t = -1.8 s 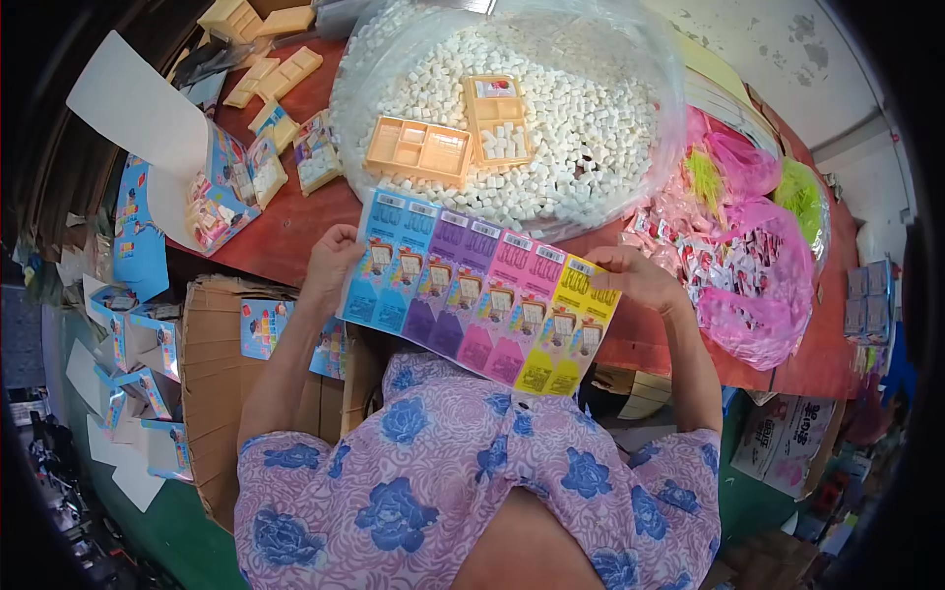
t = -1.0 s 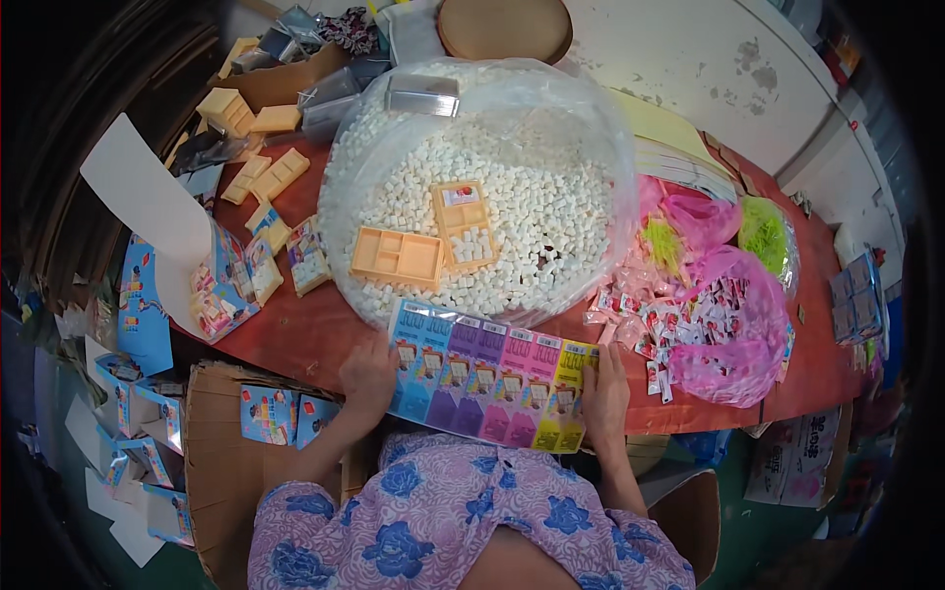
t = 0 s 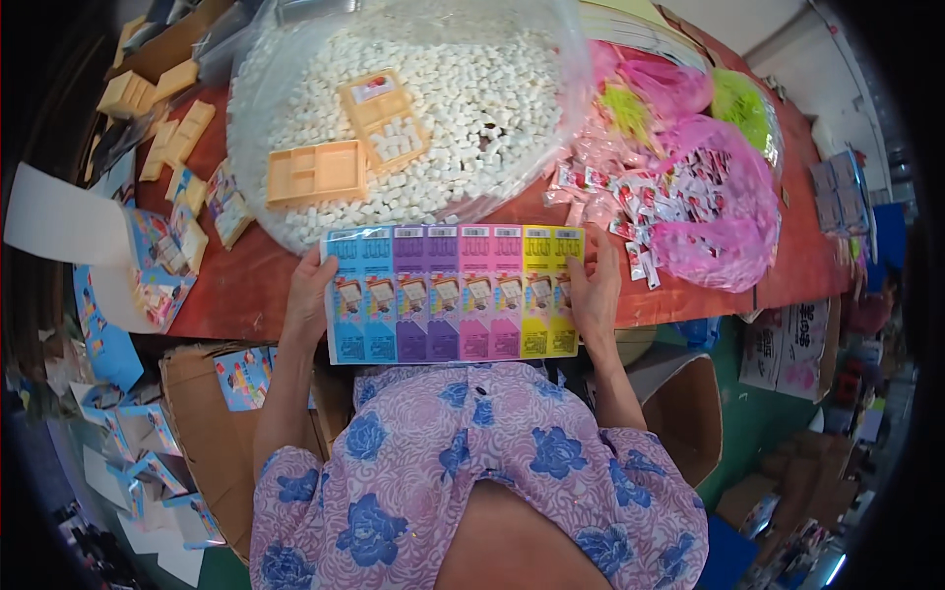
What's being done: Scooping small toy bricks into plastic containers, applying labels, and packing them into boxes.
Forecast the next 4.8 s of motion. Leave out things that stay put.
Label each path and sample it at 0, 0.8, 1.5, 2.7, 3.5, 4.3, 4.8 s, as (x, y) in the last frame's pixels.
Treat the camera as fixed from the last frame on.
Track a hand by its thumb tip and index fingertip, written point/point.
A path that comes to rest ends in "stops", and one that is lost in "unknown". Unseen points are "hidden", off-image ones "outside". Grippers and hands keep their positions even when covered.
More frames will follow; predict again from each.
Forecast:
multicolored label sheet: (452, 294) (451, 299) (447, 301) (459, 313) (467, 315) (462, 328) (454, 323)
blue label strip: (347, 298) (342, 303) (340, 308) (352, 329) (352, 327) (331, 324) (314, 323)
left hand: (342, 259)/(351, 243) (332, 267)/(336, 246) (334, 268)/(325, 243) (343, 290)/(346, 269) (338, 295)/(336, 290) (444, 297)/(439, 287) (472, 266)/(472, 262)
right hand: (579, 263)/(594, 234) (572, 259)/(578, 253) (566, 263)/(562, 232) (604, 261)/(598, 237) (598, 267)/(589, 256) (597, 271)/(592, 266) (590, 264)/(582, 259)

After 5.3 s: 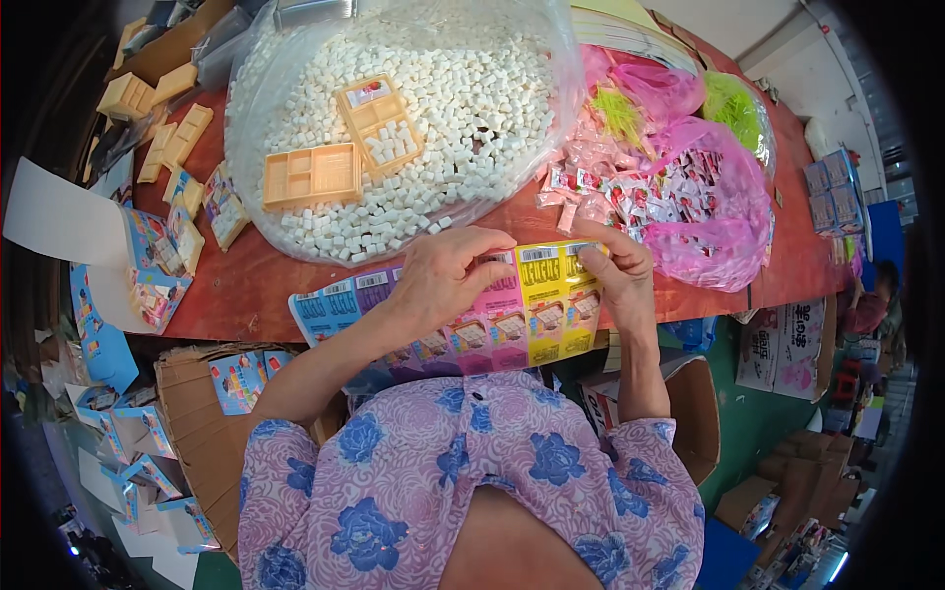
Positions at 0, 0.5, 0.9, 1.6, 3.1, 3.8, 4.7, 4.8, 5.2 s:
multicolored label sheet: (455, 313) (454, 313) (462, 315) (469, 315) (469, 311) (459, 293) (449, 323) (454, 338) (466, 339)
blue label strip: (314, 319) (310, 311) (333, 318) (335, 310) (363, 334) (358, 329) (354, 336) (359, 357) (364, 353)
left hand: (509, 272)/(510, 251) (516, 269)/(511, 261) (466, 275)/(464, 256) (439, 288)/(441, 263) (373, 279)/(379, 274) (366, 286)/(358, 288) (357, 309)/(351, 300) (370, 317)/(372, 312) (379, 320)/(376, 319)
right hand: (586, 256)/(578, 228) (589, 254)/(584, 245) (602, 243)/(598, 240) (609, 247)/(606, 239) (621, 231)/(617, 226) (582, 218)/(582, 216) (635, 281)/(637, 276) (635, 280)/(637, 273) (628, 275)/(626, 269)

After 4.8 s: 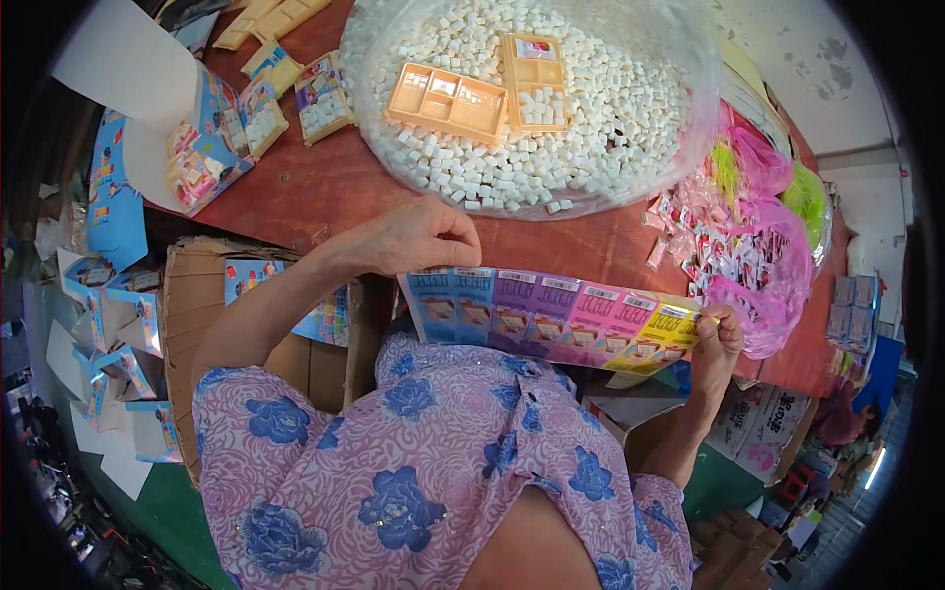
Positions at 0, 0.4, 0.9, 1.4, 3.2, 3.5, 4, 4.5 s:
multicolored label sheet: (543, 319) (557, 327) (542, 316) (552, 309) (574, 317) (569, 321) (569, 309) (576, 315)
blue label strip: (436, 308) (443, 306) (423, 317) (415, 258) (476, 293) (479, 294) (487, 281) (490, 292)
left hand: (469, 272)/(468, 266) (476, 278)/(467, 275) (518, 269)/(513, 257) (581, 280)/(574, 269) (581, 280)/(565, 272) (548, 262)/(532, 253) (501, 241)/(492, 246) (514, 235)/(512, 251)
right hand: (705, 320)/(707, 315) (698, 314)/(696, 308) (670, 294)/(666, 291) (659, 295)/(656, 286) (612, 283)/(618, 281) (609, 284)/(613, 284) (615, 280)/(618, 285) (528, 242)/(527, 223)

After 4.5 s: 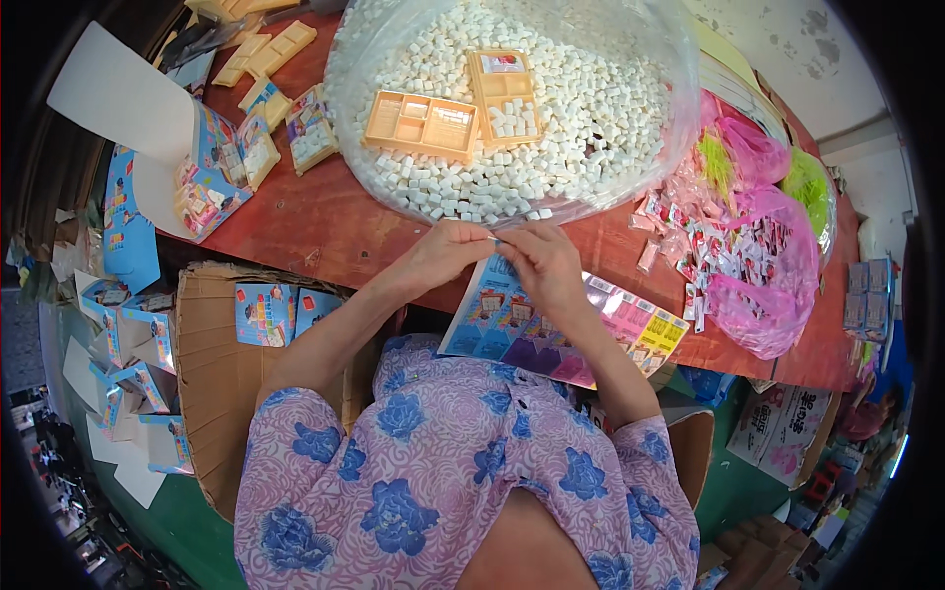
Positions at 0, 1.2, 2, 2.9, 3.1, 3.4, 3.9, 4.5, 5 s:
blue label strip: (475, 305) (461, 304) (456, 313) (581, 304) (545, 224) (562, 219) (542, 190) (540, 199) (525, 202)
orange compartment tray with clear lid: (505, 97) (509, 98) (520, 174) (518, 175) (508, 149) (504, 144) (536, 184) (539, 188) (536, 195)
left hand: (497, 249)/(497, 264) (512, 95)/(481, 95) (516, 179)/(529, 164) (517, 183)/(518, 168) (499, 163)/(499, 151) (497, 154)/(498, 141) (524, 184)/(526, 168) (534, 201)/(532, 178) (521, 199)/(523, 169)
right hand: (511, 254)/(508, 236) (476, 257)/(482, 250) (475, 286)/(476, 271) (657, 241)/(675, 227) (623, 215)/(639, 197) (636, 212)/(653, 190) (608, 171)/(619, 154) (592, 187)/(615, 164) (592, 204)/(570, 188)

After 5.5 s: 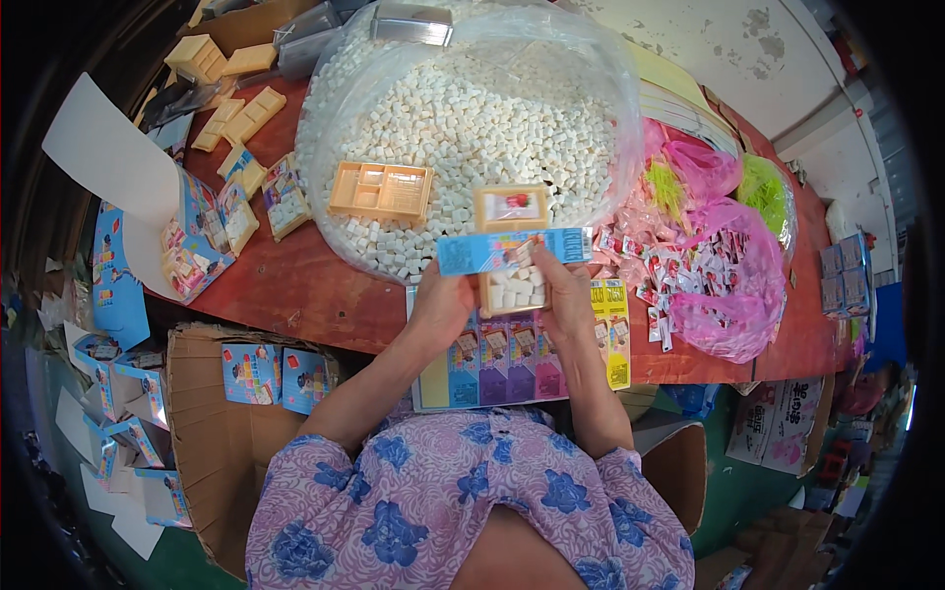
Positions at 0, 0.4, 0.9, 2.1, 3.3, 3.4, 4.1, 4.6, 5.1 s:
blue label strip: (512, 249) (538, 252) (514, 237) (325, 238) (272, 247) stops
orange compartment tray with clear lid: (512, 251) (529, 243) (499, 232) (325, 242) (277, 255) stops
orange compartment tray: (381, 190) (381, 190) (381, 190) (381, 190) (432, 158) (440, 143) (452, 141) (454, 142) (455, 149)
left hand: (474, 250)/(484, 243) (507, 273)/(486, 250) (492, 256)/(502, 246) (325, 256)/(317, 238) (448, 169)/(450, 172) (451, 161)/(453, 171) (445, 141)/(473, 136) (426, 141)/(450, 134) (426, 146)/(448, 140)
right hand: (540, 251)/(529, 245) (554, 256)/(550, 245) (563, 257)/(577, 239) (434, 247)/(435, 222) (504, 179)/(510, 164) (546, 152)/(555, 140) (448, 153)/(465, 134) (640, 287)/(642, 282) (652, 288)/(655, 281)

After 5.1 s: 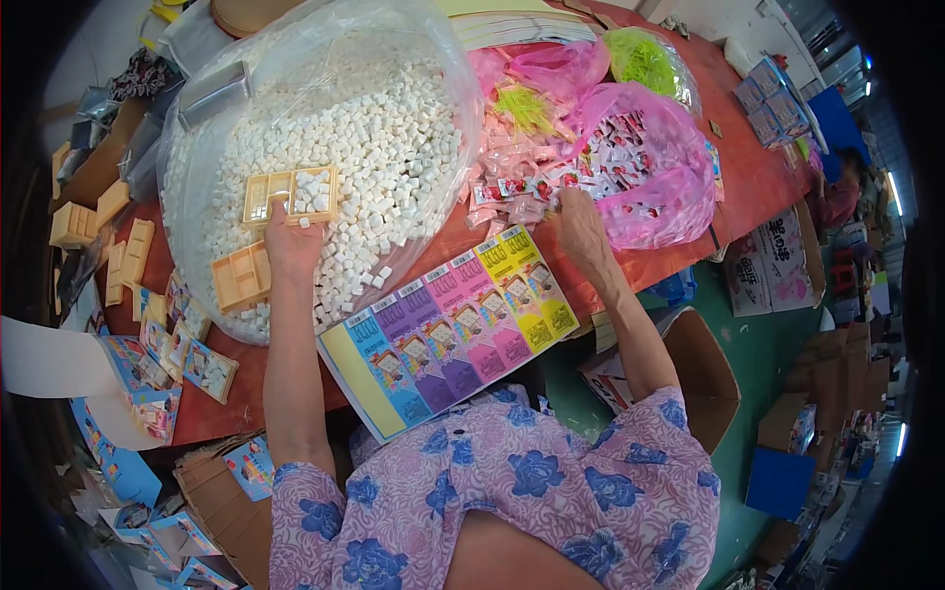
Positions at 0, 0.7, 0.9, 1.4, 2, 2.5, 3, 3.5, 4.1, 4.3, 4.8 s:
orange compartment tray: (291, 196) (292, 198) (294, 199) (293, 199) (292, 199) (298, 199) (298, 206) (305, 212) (342, 211) (336, 214) (337, 206)
handful of small white bricks: (313, 192) (316, 195) (315, 195) (314, 196) (314, 198) (320, 198) (320, 207) (328, 217) (364, 225) (361, 228) (363, 219)
small red and white sachet: hidden hidden hidden hidden hidden hidden hidden (565, 204) (334, 167) (329, 167) (314, 182)
left hand: (275, 203)/(295, 183) (278, 203)/(298, 186) (278, 203)/(298, 186) (278, 200)/(297, 186) (276, 202)/(293, 188) (281, 201)/(297, 189) (282, 203)/(294, 195) (289, 205)/(299, 200) (340, 201)/(346, 187) (337, 200)/(343, 189) (331, 195)/(339, 186)
right hand: (562, 214)/(562, 205) (554, 200)/(552, 197) (562, 193)/(564, 193) (546, 221)/(548, 223) (536, 263)/(540, 244) (538, 267)/(543, 251) (566, 219)/(569, 212) (575, 221)/(585, 214) (347, 177)/(354, 164) (337, 186)/(338, 171) (331, 171)/(327, 167)

